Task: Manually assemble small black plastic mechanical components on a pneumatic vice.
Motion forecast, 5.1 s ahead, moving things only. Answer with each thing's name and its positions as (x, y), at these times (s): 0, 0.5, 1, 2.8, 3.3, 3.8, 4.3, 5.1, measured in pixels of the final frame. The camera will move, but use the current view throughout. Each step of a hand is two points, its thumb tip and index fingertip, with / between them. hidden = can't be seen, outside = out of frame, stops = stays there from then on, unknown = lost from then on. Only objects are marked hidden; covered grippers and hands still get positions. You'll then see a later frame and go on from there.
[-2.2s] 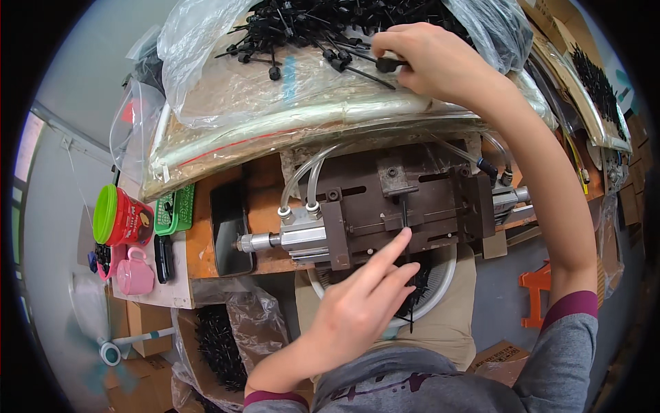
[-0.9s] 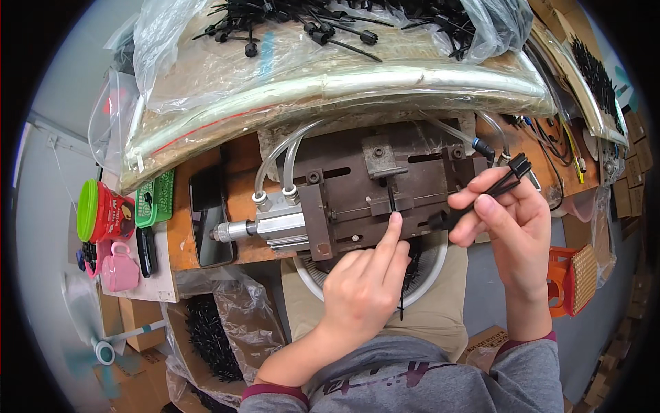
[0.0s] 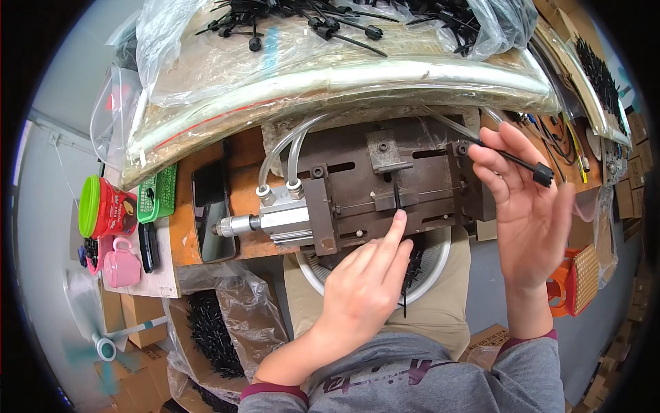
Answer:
black plastic stem: (510, 158) (453, 216) (394, 189) hidden hidden hidden hidden hidden
black plastic stem: hidden hidden hidden (407, 125) (418, 249) (395, 198) (397, 204) hidden
black plastic stem: hidden hidden hidden (429, 96) (431, 193) (490, 213) (465, 216) (395, 194)
black plastic stem: hidden hidden hidden hidden hidden (462, 280) (460, 277) (484, 263)
left hand: (399, 263)/(405, 244) (403, 208)/(394, 179) (326, 47)/(323, 37) (441, 242)/(445, 218) (420, 288)/(440, 281) (402, 261)/(404, 242) (427, 274)/(422, 248) (397, 256)/(406, 234)
right hand: (558, 173)/(503, 125) (446, 257)/(456, 232) (410, 260)/(410, 243) (429, 94)/(395, 99) (438, 216)/(429, 197) (487, 243)/(487, 215) (468, 242)/(463, 224) (457, 253)/(451, 220)

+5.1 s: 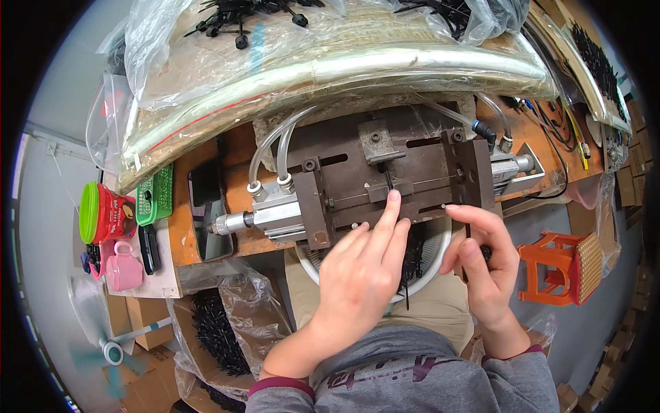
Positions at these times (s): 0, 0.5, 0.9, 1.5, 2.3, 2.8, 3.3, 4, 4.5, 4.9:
pile of black plastic stems: (299, 6) (299, 6) (299, 6) (299, 6) (299, 6) outside outside outside outside outside
black plastic stem: (390, 184) (393, 202) hidden hidden hidden hidden hidden hidden hidden hidden
black plastic stem: (467, 246) (433, 233) (391, 186) hidden hidden hidden hidden hidden hidden hidden
black plastic stem: (484, 253) (478, 250) (473, 247) (472, 188) (390, 178) hidden hidden hidden hidden hidden
black plastic stem: hidden hidden hidden hidden (279, 152) hidden hidden (367, 225) (384, 187) (388, 171)
left hand: (395, 248)/(403, 225) (431, 288)/(436, 267) (399, 248)/(400, 230) (267, 50)/(255, 28) (302, 217)/(287, 181) (334, 294)/(320, 278) (332, 298)/(322, 278) (371, 289)/(371, 271) (399, 255)/(396, 240) (401, 239)/(397, 227)
right hand: (455, 243)/(448, 209) (443, 247)/(446, 178) (498, 228)/(471, 186) (471, 243)/(475, 200) (408, 242)/(404, 229) (236, 15)/outside (259, 4)/outside (345, 20)/outside (385, 26)/outside (403, 26)/(408, 13)

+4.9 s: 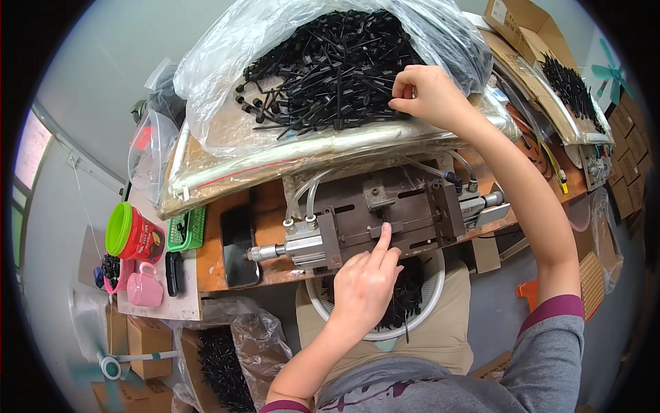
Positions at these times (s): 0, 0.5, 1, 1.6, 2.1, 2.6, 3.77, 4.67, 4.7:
black plastic stem: hidden (451, 149) (434, 224) (420, 269) (390, 226) (392, 218) hidden hidden hidden
black plastic stem: hidden hidden hidden hidden hidden hidden (435, 89) (387, 225) (387, 224)
left hand: (396, 270)/(392, 259) (387, 282)/(381, 269) (247, 242)/(213, 235) (244, 235)/(204, 221) (348, 120)/(342, 114) (356, 112)/(342, 107) (399, 272)/(397, 255) (358, 198)/(356, 173) (362, 211)/(361, 185)
right hand: (392, 104)/(396, 92) (446, 124)/(435, 115) (447, 262)/(442, 236) (421, 302)/(421, 283) (402, 271)/(399, 259) (401, 266)/(401, 255) (430, 88)/(422, 67) (401, 271)/(396, 259) (401, 270)/(397, 258)

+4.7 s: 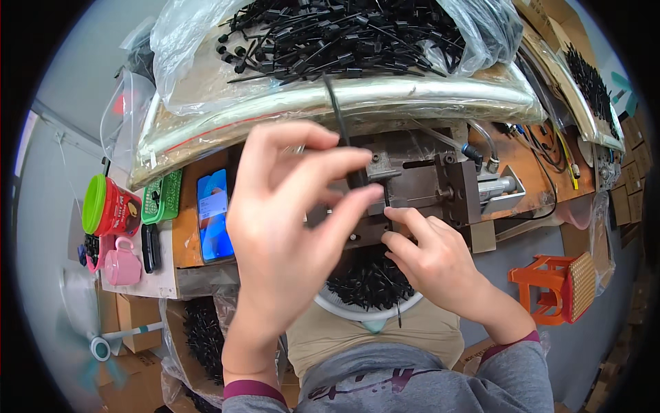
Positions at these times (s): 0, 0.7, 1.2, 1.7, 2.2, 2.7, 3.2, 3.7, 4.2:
black plastic stem: (344, 134) (383, 192) hidden hidden hidden hidden hidden hidden hidden
black plastic stem: hidden hidden (385, 201) (384, 194) (387, 219) hidden hidden hidden hidden
black plastic stem: hidden hidden hidden (300, 68) (438, 176) (385, 196) hidden hidden hidden
black plastic stem: hidden hidden hidden hidden hidden (341, 72) (384, 202) hidden hidden
black plastic stem: hidden hidden hidden hidden hidden hidden (384, 57) (445, 129) (384, 195)
left hand: (358, 185)/(359, 151) (390, 256)/(390, 240) (383, 255)/(383, 221) (395, 256)/(392, 240) (366, 119)/(346, 97) (356, 89)/(331, 68) (386, 264)/(391, 247) (403, 218)/(393, 193) (326, 67)/(322, 48)
right hand: (399, 255)/(396, 242) (405, 54)/(414, 47) (404, 184)/(392, 166) (314, 69)/(317, 51) (420, 222)/(427, 195) (396, 253)/(393, 238) (382, 64)/(387, 46) (445, 171)/(447, 150) (394, 254)/(397, 244)

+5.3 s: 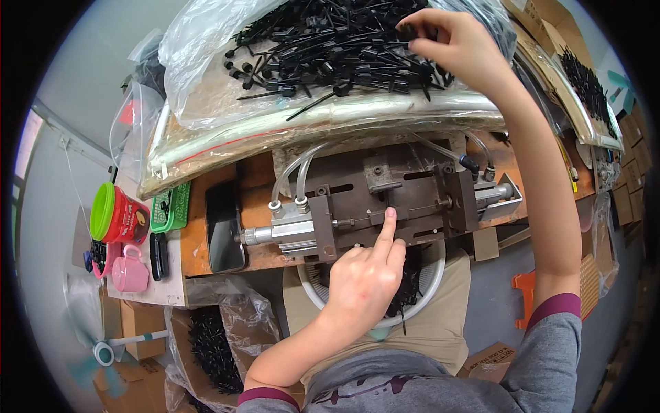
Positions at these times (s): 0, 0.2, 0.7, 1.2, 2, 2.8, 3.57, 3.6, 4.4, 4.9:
black plastic stem: (409, 33) (452, 20) (393, 214) (388, 206) hidden hidden hidden hidden hidden hidden
black plastic stem: hidden hidden hidden (491, 190) (388, 208) hidden hidden hidden hidden hidden
black plastic stem: hidden hidden (416, 162) (436, 236) (462, 220) (378, 207) hidden hidden hidden hidden
black plastic stem: hidden hidden hidden hidden hidden hidden (421, 119) (415, 142) (387, 208) (395, 213)
black plastic stem: hidden hidden hidden hidden hidden hidden (437, 83) (429, 109) (433, 246) (456, 222)
black plastic stem: hidden hidden hidden hidden hidden hidden (446, 93) (440, 117) (453, 221) (465, 204)
left hand: (397, 263)/(394, 247) (404, 255)/(400, 227) (397, 262)/(397, 236) (395, 264)/(396, 245) (400, 264)/(397, 246) (395, 270)/(390, 254) (407, 244)/(397, 206) (403, 236)/(393, 198) (402, 267)/(401, 242) (398, 270)/(399, 253)
right hand: (418, 45)/(404, 24) (440, 16)/(440, 13) (428, 230)/(424, 209) (488, 186)/(477, 181) (459, 212)/(452, 205) (400, 65)/(397, 32) (421, 91)/(417, 93) (413, 120)/(409, 124) (449, 238)/(436, 209) (451, 226)/(442, 190)

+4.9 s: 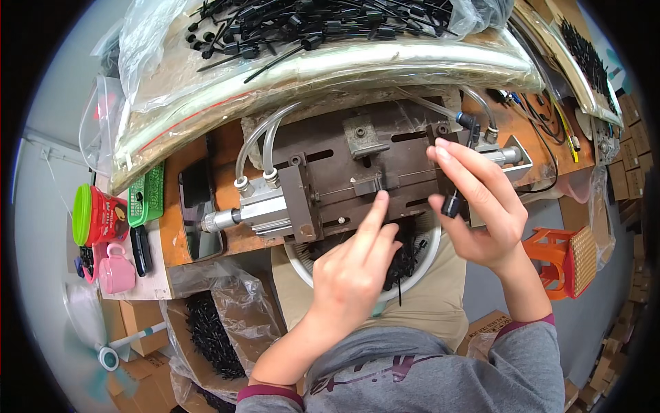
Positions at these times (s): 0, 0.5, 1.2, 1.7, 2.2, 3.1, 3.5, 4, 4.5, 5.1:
black plastic stem: (456, 191) (377, 185) (382, 190) hidden hidden hidden hidden hidden hidden hidden
black plastic stem: (466, 170) (457, 189) (422, 215) (375, 172) hidden hidden hidden hidden hidden hidden
black plastic stem: (285, 58) (285, 58) (305, 60) (324, 63) (378, 179) hidden hidden hidden hidden hidden
black plastic stem: hidden hidden hidden hidden (375, 18) (377, 185) (373, 175) hidden hidden hidden
black plastic stem: hidden hidden hidden hidden hidden hidden (338, 58) (378, 177) hidden hidden
black plastic stem: hidden hidden hidden hidden hidden hidden hidden hidden (405, 127) (375, 176)
left hand: (390, 246)/(390, 227) (393, 246)/(385, 228) (336, 90)/(322, 65) (300, 83)/(309, 47) (390, 245)/(387, 225) (354, 28)/(363, 2) (348, 88)/(343, 57) (385, 245)/(384, 227) (392, 220)/(361, 145) (391, 242)/(384, 226)
right hand: (449, 195)/(438, 154) (434, 227)/(446, 165) (419, 241)/(421, 219) (395, 241)/(393, 224) (369, 14)/(368, 2) (405, 243)/(406, 230) (398, 237)/(397, 227) (386, 19)/(384, 12) (440, 67)/(426, 78) (370, 40)/(376, 27)

